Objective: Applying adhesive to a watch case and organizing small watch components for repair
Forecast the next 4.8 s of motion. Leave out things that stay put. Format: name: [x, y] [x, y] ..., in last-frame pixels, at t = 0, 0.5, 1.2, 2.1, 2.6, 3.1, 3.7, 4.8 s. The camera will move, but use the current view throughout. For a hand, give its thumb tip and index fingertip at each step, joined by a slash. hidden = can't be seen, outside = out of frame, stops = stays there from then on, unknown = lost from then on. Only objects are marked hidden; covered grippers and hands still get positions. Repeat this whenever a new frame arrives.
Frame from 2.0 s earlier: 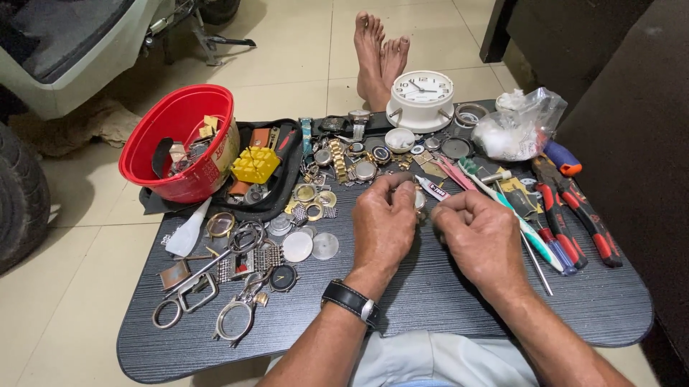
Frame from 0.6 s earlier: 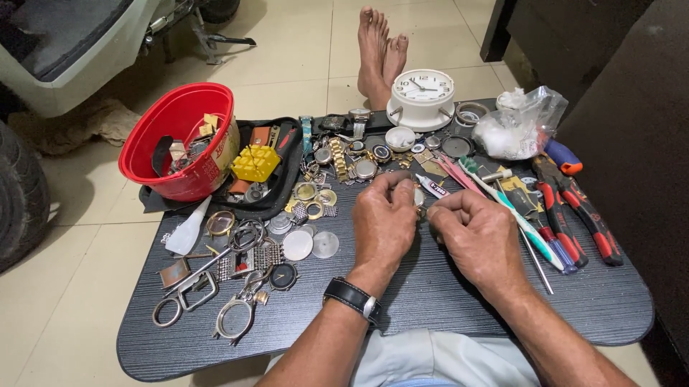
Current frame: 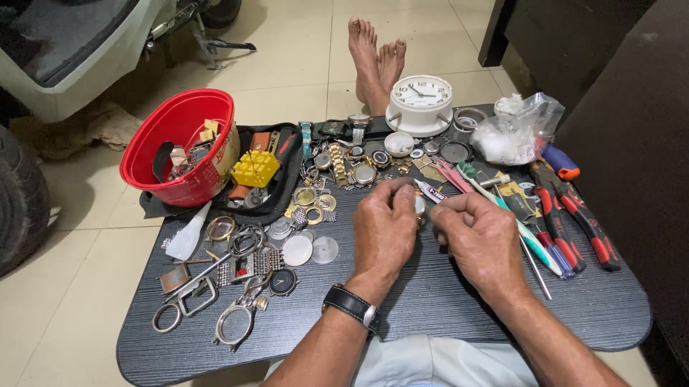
left hand: [405, 193]/[411, 186] [404, 193]/[410, 184] [414, 199]/[426, 191] [407, 195]/[403, 182] stops

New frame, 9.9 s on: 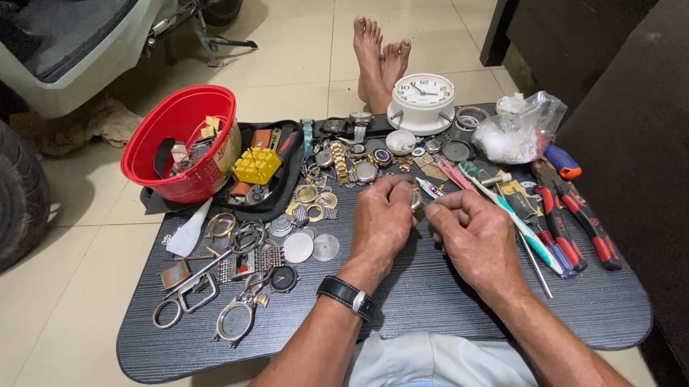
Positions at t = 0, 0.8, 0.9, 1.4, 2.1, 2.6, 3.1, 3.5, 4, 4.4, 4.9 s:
left hand: [402, 189]/[409, 184] [406, 187]/[411, 180] [412, 189]/[413, 180] [413, 191]/[420, 181] [417, 193]/[423, 186] [413, 191]/[424, 184] [414, 191]/[423, 183] [413, 190]/[423, 185] [408, 189]/[417, 180] [405, 187]/[413, 177] [401, 188]/[410, 180]
right hand: [431, 210]/[431, 209] [432, 212]/[430, 211] [434, 209]/[432, 208] [435, 210]/[430, 208] [433, 209]/[432, 207] [436, 211]/[432, 209] [437, 208]/[433, 206] [436, 211]/[433, 208] [433, 215]/[429, 209] [428, 222]/[424, 218] [448, 204]/[445, 197]

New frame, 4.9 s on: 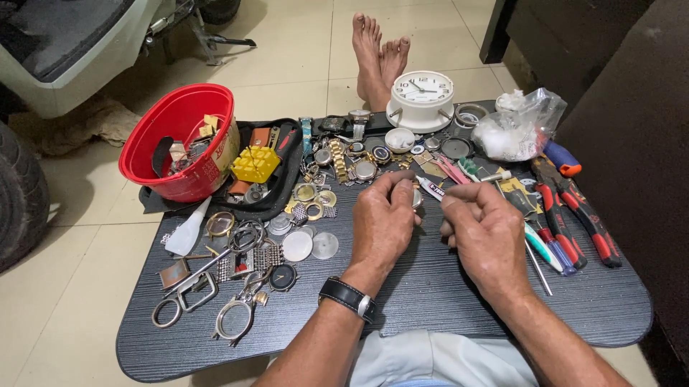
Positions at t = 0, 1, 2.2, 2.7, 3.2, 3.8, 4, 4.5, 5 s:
small adhesive tube: [432, 188] [432, 188] [452, 177] [449, 182] [451, 201] [452, 202] [453, 200] stops
right hand: [448, 203]/[445, 195] [445, 205]/[432, 195] [449, 183]/[458, 186] [449, 190]/[457, 187] [440, 196]/[441, 198] [438, 200]/[436, 200] [441, 199]/[440, 197] [446, 193]/[445, 191] [445, 189]/[449, 189]

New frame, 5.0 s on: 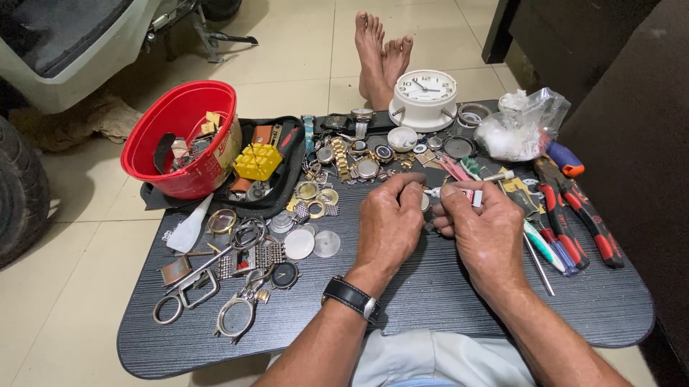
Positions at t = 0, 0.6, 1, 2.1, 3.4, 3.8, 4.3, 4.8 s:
left hand: [411, 187]/[423, 179] [402, 185]/[416, 175] [401, 184]/[412, 173] [403, 184]/[410, 172] [406, 186]/[417, 176] stops

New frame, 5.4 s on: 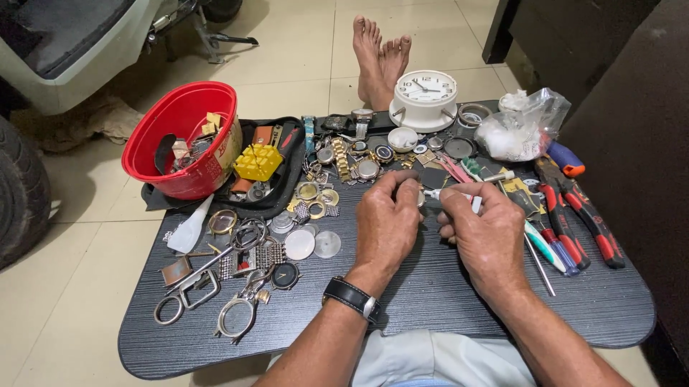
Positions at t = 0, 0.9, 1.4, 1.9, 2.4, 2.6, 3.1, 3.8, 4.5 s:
right hand: [446, 195]/[448, 191] [439, 207]/[437, 204] [447, 200]/[449, 195] [456, 188]/[457, 191] [453, 185]/[455, 189] [449, 185]/[452, 191] [447, 191]/[449, 194] [435, 198]/[437, 199] [435, 199]/[438, 199]

